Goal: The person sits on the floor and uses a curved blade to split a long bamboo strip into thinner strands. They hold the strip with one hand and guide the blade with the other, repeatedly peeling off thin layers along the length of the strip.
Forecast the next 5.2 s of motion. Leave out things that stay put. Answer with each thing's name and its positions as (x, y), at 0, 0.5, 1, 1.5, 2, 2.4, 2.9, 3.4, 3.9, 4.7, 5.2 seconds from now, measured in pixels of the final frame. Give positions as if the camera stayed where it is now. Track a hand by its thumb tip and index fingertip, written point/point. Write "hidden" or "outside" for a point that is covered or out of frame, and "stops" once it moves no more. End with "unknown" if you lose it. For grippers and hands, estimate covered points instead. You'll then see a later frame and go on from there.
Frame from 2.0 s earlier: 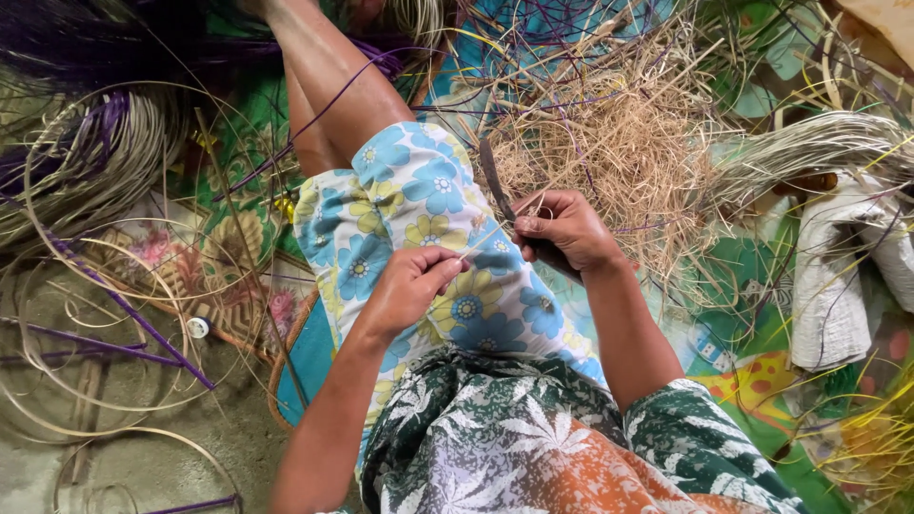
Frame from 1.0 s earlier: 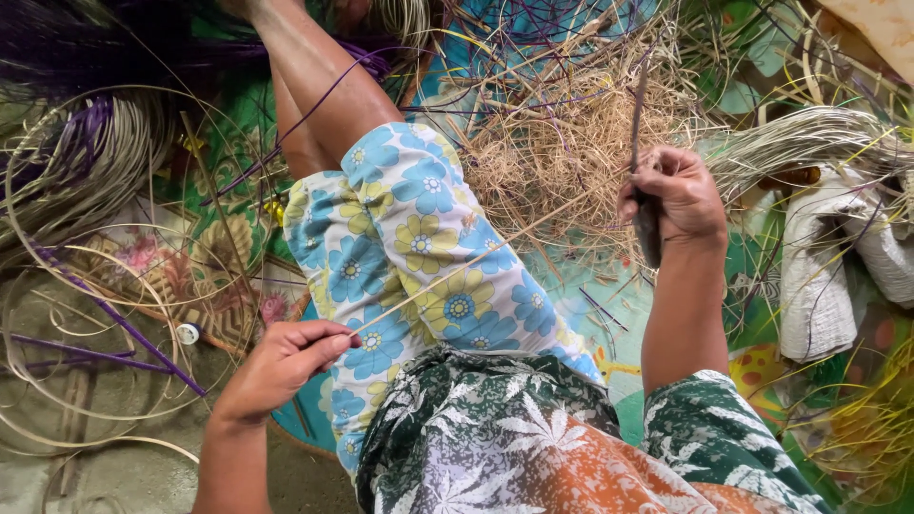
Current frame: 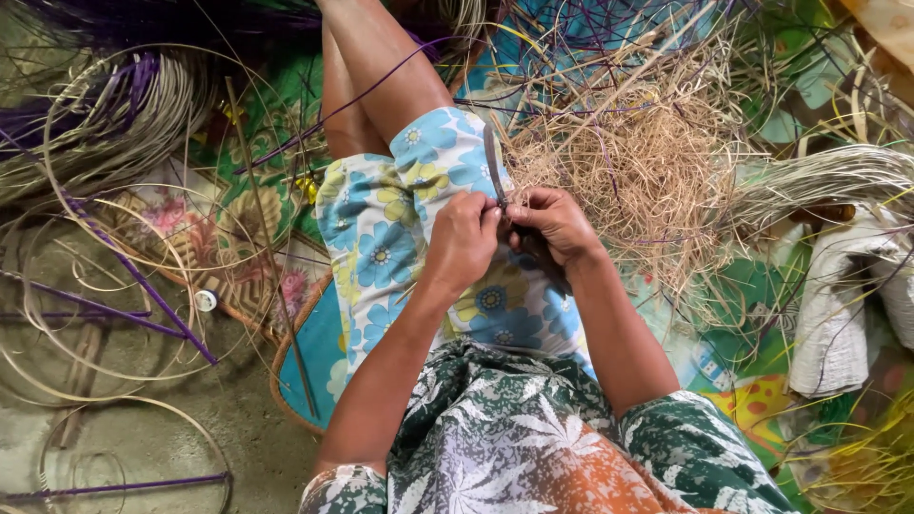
curved knife with dark handle: (511, 217) (520, 214) (525, 214) (527, 212) (575, 190) (645, 168) (528, 216) (510, 227) (511, 225) (523, 219) (534, 213)
long thin bamboo strip: (511, 204) (511, 204) (518, 205) (506, 212) (470, 261) (441, 225) (566, 172) (514, 213) (511, 217) (511, 216) (493, 231)
left hand: (497, 210)/(493, 212) (488, 226)/(487, 227) (453, 265)/(455, 267) (405, 312)/(410, 314) (351, 374)/(357, 359) (332, 354)/(339, 350) (482, 242)/(483, 240) (488, 220)/(486, 225) (478, 232)/(474, 242) (411, 300)/(407, 303) (353, 358)/(351, 345)
right hand: (504, 211)/(510, 208) (516, 210)/(520, 207) (523, 208)/(526, 205) (525, 206)/(526, 201) (570, 184)/(577, 176) (638, 153)/(635, 146) (527, 218)/(529, 209) (508, 226)/(508, 213) (508, 226)/(510, 220) (521, 217)/(526, 216) (529, 209)/(539, 204)

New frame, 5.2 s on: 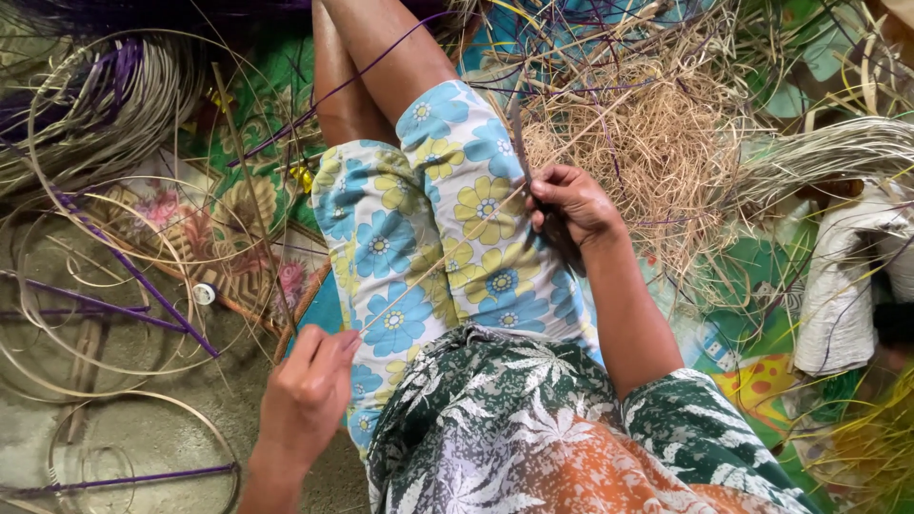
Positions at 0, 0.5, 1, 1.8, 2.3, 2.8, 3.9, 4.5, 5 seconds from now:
curved knife with dark handle: (534, 194) (588, 164) (635, 166) (512, 210) (511, 213) (512, 209) (521, 202) (528, 196) (649, 157)
long thin bamboo strip: (493, 214) (454, 252) (440, 194) (568, 148) (562, 157) (530, 187) (572, 141) (571, 165) (489, 204)
left hand: (353, 347)/(351, 333) (303, 393)/(301, 389) (323, 349)/(329, 339) (492, 222)/(497, 226) (463, 245)/(469, 245) (412, 287)/(419, 286) (466, 235)/(474, 235) (456, 247)/(467, 249) (361, 299)/(377, 304)
right hand: (529, 190)/(539, 185) (582, 156)/(588, 150) (628, 150)/(633, 148) (511, 215)/(509, 203) (509, 215)/(507, 207) (512, 214)/(510, 205) (516, 201)/(521, 198) (531, 203)/(529, 189) (642, 153)/(651, 149)

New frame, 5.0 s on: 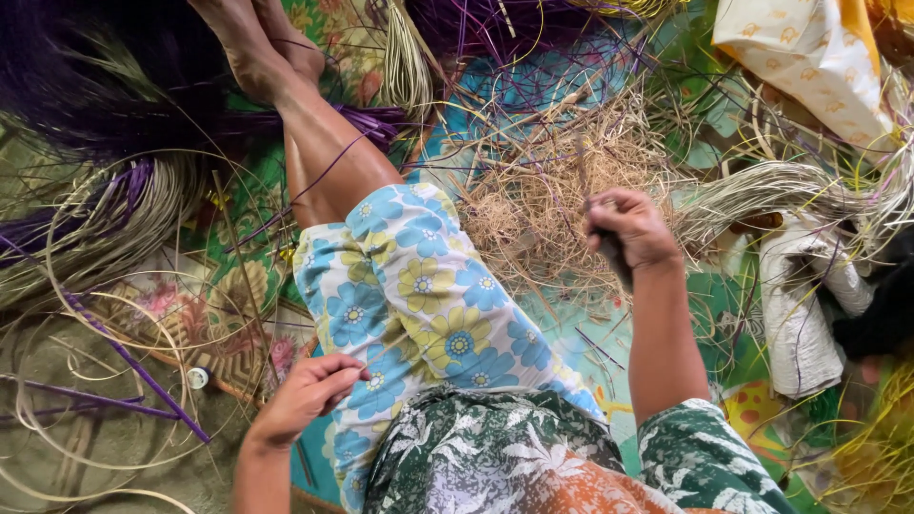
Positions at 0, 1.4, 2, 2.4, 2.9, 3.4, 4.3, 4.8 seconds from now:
curved knife with dark handle: (593, 218) (569, 238) (569, 238) (569, 238) (569, 238) (569, 238) (608, 260) (572, 272)
long thin bamboo strip: (464, 271) (376, 192) (374, 200) (400, 189) (361, 180) (297, 179) (416, 172) (455, 162)
left hand: (354, 371)/(369, 375) (338, 344)/(349, 344) (342, 343)/(353, 342) (355, 334)/(366, 335) (338, 315)/(349, 311) (297, 319)/(308, 314) (369, 308)/(384, 311) (409, 285)/(421, 285)
right hand: (587, 215)/(593, 212) (575, 227)/(593, 208) (587, 136)/(648, 107) (518, 244)/(534, 208) (452, 294)/(445, 265) (409, 281)/(396, 283) (597, 259)/(598, 240) (571, 266)/(569, 240)

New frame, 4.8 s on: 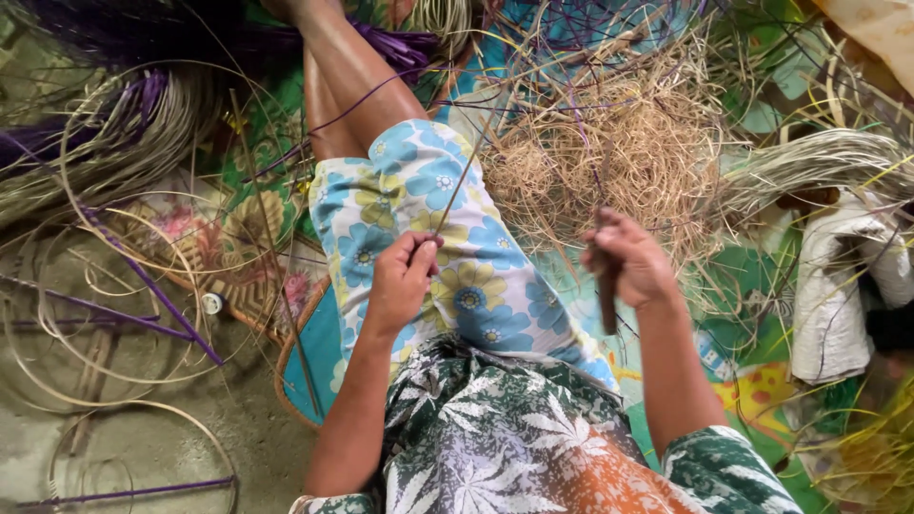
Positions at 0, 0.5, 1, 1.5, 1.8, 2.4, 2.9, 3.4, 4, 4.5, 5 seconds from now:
curved knife with dark handle: (604, 246) (505, 242) (498, 234) (549, 209) (507, 257) (517, 279) (548, 268) (566, 249) (512, 262) (526, 264) (537, 261)
long thin bamboo strip: (493, 111) (495, 159) (539, 175) (577, 175) (625, 146) (653, 166) (636, 193) (597, 220) (550, 220) (551, 235) (541, 246)
left hand: (430, 244)/(443, 245) (436, 253)/(448, 256) (448, 267)/(458, 272) (417, 290)/(425, 300) (459, 282)/(460, 285) (463, 318)/(461, 324) (433, 355)/(430, 366) (386, 393)/(385, 403) (477, 283)/(486, 284) (475, 298)/(483, 304) (451, 322)/(458, 327)
right hand: (604, 238)/(605, 211) (505, 240)/(502, 225) (495, 232)/(494, 225) (545, 208)/(545, 197) (508, 265)/(501, 246) (518, 290)/(506, 278) (557, 275)/(542, 267) (577, 259)/(559, 245) (517, 271)/(505, 259) (531, 276)/(517, 263) (541, 269)/(527, 254)

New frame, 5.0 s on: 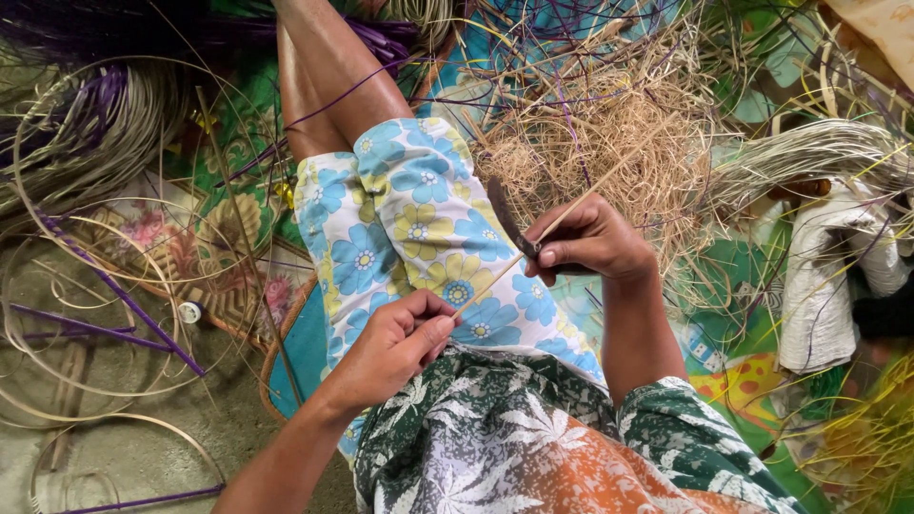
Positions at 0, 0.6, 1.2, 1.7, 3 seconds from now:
curved knife with dark handle: (536, 254) (575, 224) (601, 190) (479, 249) (573, 189)
long thin bamboo strip: (538, 238) (511, 265) (490, 270) (470, 242) (400, 328)
left hand: (448, 318)/(456, 323) (408, 355)/(414, 362) (374, 364)/(382, 366) (455, 254)/(459, 258) (394, 340)/(399, 342)
right hand: (539, 262)/(525, 247) (583, 232)/(566, 216) (605, 198)/(597, 182) (480, 256)/(471, 240) (575, 193)/(569, 183)

